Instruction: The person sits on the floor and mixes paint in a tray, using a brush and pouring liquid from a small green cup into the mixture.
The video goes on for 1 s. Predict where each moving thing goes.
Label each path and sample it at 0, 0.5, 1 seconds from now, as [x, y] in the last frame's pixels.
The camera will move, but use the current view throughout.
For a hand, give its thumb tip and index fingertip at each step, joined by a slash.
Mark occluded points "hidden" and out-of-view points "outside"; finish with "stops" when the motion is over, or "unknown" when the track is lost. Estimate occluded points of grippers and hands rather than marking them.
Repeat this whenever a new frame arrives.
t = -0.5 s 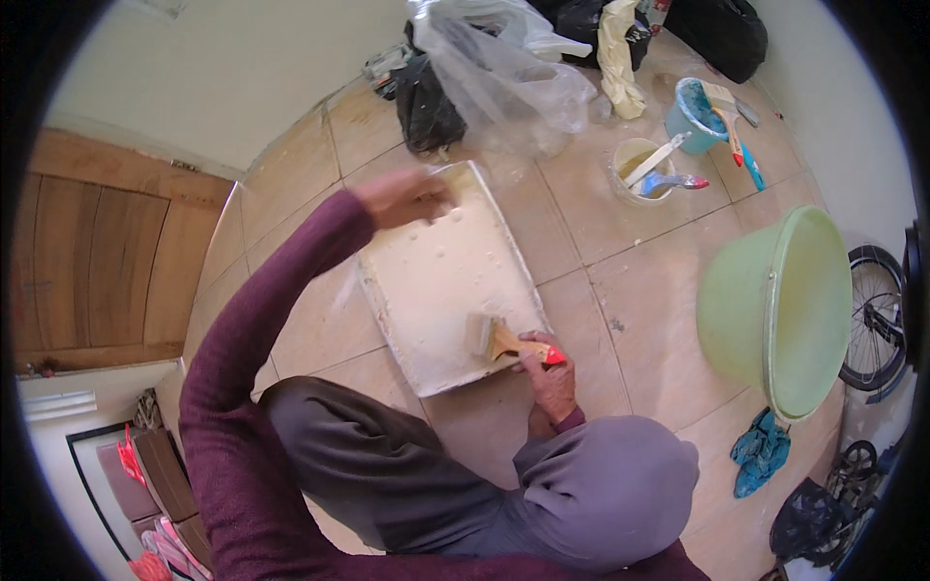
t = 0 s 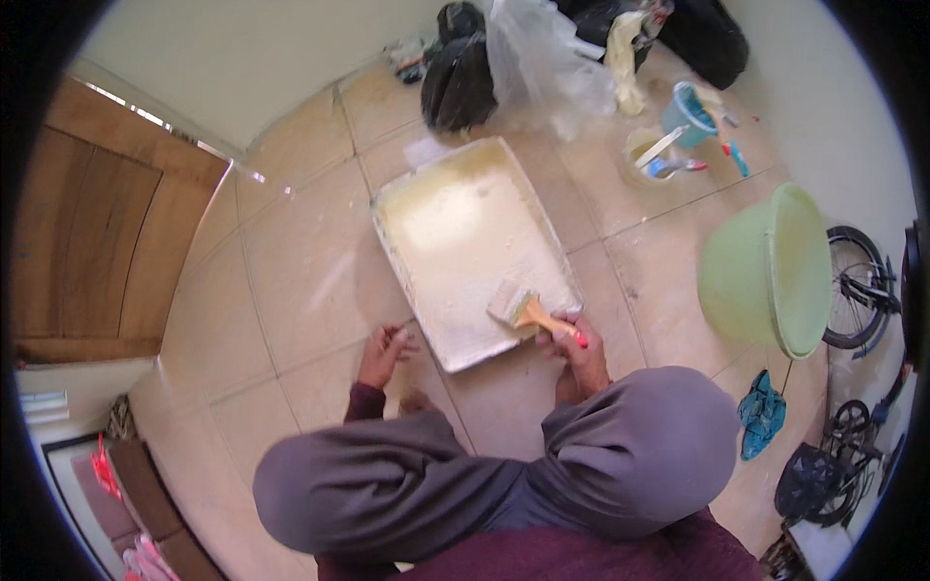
left hand: [401, 334]/[401, 328] [412, 324]/[412, 323] [386, 315]/[383, 328]
right hand: [557, 332]/[555, 317] [554, 341]/[557, 329] [584, 331]/[595, 317]

